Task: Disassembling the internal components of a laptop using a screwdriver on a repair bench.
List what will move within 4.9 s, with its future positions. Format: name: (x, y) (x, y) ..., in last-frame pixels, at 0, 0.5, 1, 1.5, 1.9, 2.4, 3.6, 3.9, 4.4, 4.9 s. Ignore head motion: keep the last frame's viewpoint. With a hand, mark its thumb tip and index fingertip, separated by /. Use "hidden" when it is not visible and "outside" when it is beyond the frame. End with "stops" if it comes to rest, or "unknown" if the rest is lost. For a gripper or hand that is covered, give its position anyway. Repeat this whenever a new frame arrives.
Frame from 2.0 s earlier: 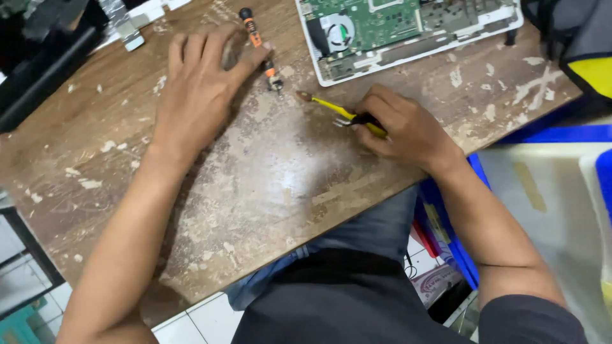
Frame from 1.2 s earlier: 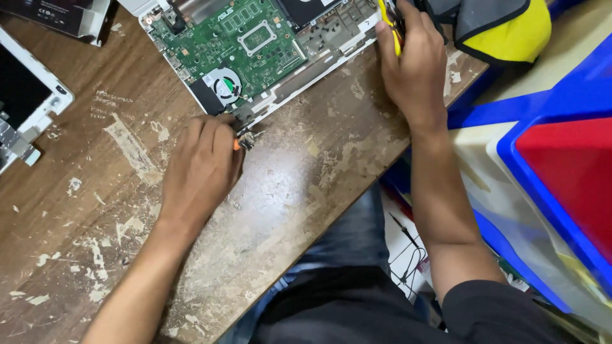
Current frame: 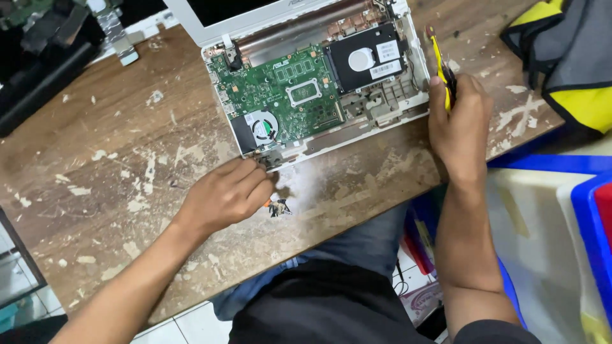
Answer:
white ASUS laptop: (308, 72) (280, 85) (308, 74) stops
orange and black screwdriver: (267, 204) (257, 220) (253, 202) (290, 119) (301, 119) (318, 131) (312, 132) (302, 123) (284, 122) (290, 115)
yellow and black pliers: (443, 69) (408, 70) (445, 33) (472, 27) stops
left hand: (271, 173)/(260, 188) (254, 194)/(248, 207) (272, 203)/(253, 192) (292, 122)/(291, 112) (305, 133)/(293, 117) (319, 142)/(309, 134) (312, 141)/(296, 139) (305, 134)/(290, 132) (287, 130)/(273, 133) (295, 123)/(277, 126)
right hand: (439, 77)/(449, 95) (405, 78)/(416, 90) (439, 36)/(459, 41) (430, 39)/(442, 21) (306, 129)/(290, 109) (328, 129)/(340, 136) (320, 119)/(345, 137) (306, 96)/(328, 120) (291, 94)/(317, 121) (297, 86)/(327, 114)

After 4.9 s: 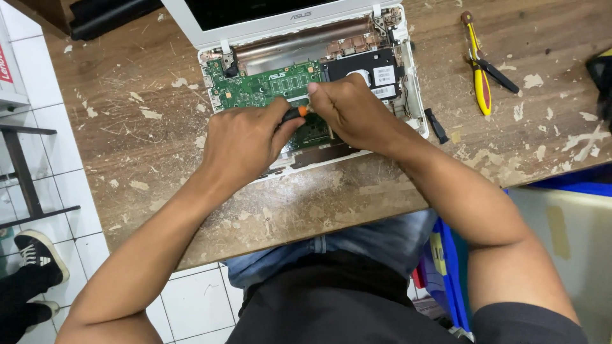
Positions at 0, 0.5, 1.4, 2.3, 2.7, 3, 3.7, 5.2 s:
orange and black screwdriver: (295, 113) (304, 115) (298, 117) (302, 108) (299, 105) (304, 121) (301, 122) (314, 134)
left hand: (298, 121)/(280, 121) (305, 125)/(290, 127) (306, 124)/(293, 122) (308, 116)/(292, 119) (310, 111)/(295, 108) (312, 128)/(296, 122) (308, 128)/(290, 127) (316, 144)/(305, 136)
right hand: (309, 86)/(332, 120) (320, 82)/(344, 122) (355, 85)/(365, 98) (328, 81)/(321, 119) (361, 64)/(365, 96) (350, 73)/(357, 105) (342, 75)/(352, 109) unknown

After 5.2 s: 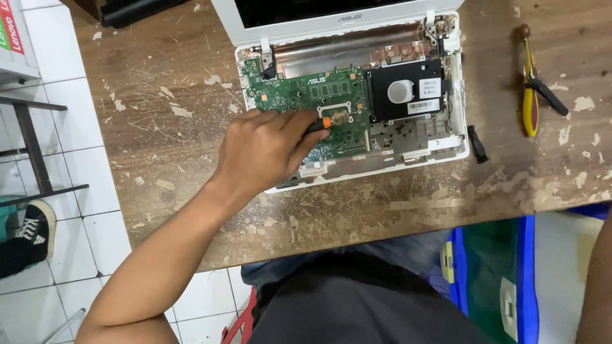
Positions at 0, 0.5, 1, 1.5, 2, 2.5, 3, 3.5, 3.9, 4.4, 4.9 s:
white ASUS laptop: (351, 81) (351, 81) (351, 81) (351, 81) (302, 71) (321, 48) (331, 52) (325, 48) (319, 55) (317, 55) (319, 62)
orange and black screwdriver: (319, 124) (327, 123) (309, 98) (382, 116) (437, 91) (481, 87) (467, 83) (457, 77) (454, 79) (444, 76) (413, 73)
left hand: (320, 134)/(309, 125) (330, 132)/(322, 122) (299, 103)/(315, 88) (229, 37)/(193, 18) (194, 39)/(181, 15) (206, 1)/outside outside/(187, 11) outside/(183, 10) outside/(182, 16) (193, 17)/(177, 2) (203, 12)/(204, 9)

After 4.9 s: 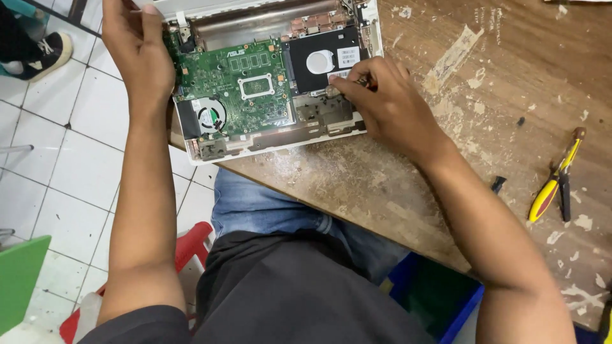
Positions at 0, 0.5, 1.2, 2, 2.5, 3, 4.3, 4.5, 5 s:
white ASUS laptop: (270, 62) (273, 67) (267, 62) (267, 62) (267, 62) (270, 49) (268, 58) stops
orange and black screwdriver: (361, 83) (341, 100) (333, 107) (388, 76) (384, 73) (375, 82) (400, 75) (406, 67) (406, 64)
left hand: outside (133, 30)/outside (320, 303)/(300, 274) (298, 142)/(303, 133) (297, 118)/(267, 36) (283, 114)/(267, 42) (348, 72)/(362, 27) (327, 39)/(353, 26) (353, 12)/(346, 22)
right hand: (359, 94)/(333, 81) (344, 101)/(335, 92) (335, 104)/(329, 95) (375, 73)/(386, 51) (378, 66)/(376, 71) (371, 81)/(376, 104) (365, 89)/(371, 84) (371, 83)/(377, 73) (373, 76)/(384, 80)

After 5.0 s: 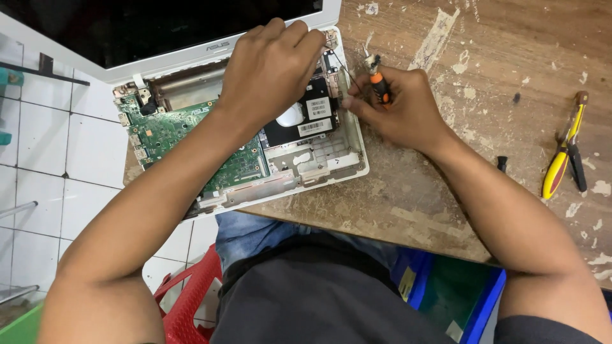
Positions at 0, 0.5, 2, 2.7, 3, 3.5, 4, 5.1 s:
orange and black screwdriver: (379, 85) (406, 47) (376, 111) (352, 119) (352, 122) (356, 121) (359, 114) (379, 93)
left hand: (311, 42)/(306, 54) (330, 135)/(327, 100) (299, 142)/(303, 98) (270, 146)/(250, 93) (270, 147)/(251, 96) (267, 149)/(249, 98) (279, 156)/(253, 85) (303, 112)/(324, 88)
right hand: (346, 103)/(359, 104) (376, 45)/(387, 69) (333, 123)/(338, 103) (326, 132)/(324, 112) (331, 129)/(329, 117) (325, 133)/(323, 116) (324, 129)/(321, 105) (354, 93)/(364, 98)

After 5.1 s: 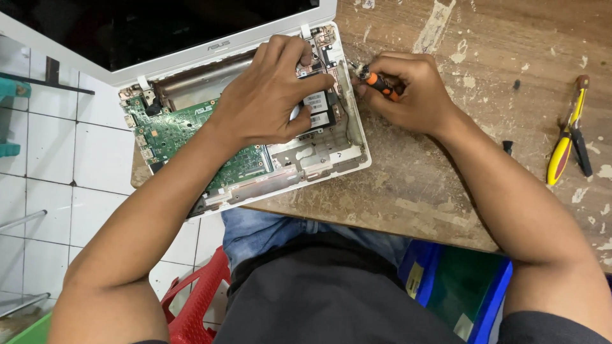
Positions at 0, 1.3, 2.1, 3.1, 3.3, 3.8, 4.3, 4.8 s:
orange and black screwdriver: (381, 85) (347, 133) (352, 153) (348, 156) (348, 155) (350, 150) stops
left hand: (306, 107)/(326, 82) (313, 152)/(304, 124) (311, 160)/(312, 153) (308, 156)/(310, 151) (310, 152)/(307, 149) (292, 146)/(285, 151) (293, 146)/(301, 149) (297, 153)/(308, 152)
right hand: (356, 86)/(365, 90) (333, 138)/(331, 124) (341, 150)/(339, 145) (334, 155)/(333, 152) (334, 150)/(332, 148) (335, 145)/(334, 141) (335, 145)/(332, 141) (345, 146)/(339, 147)

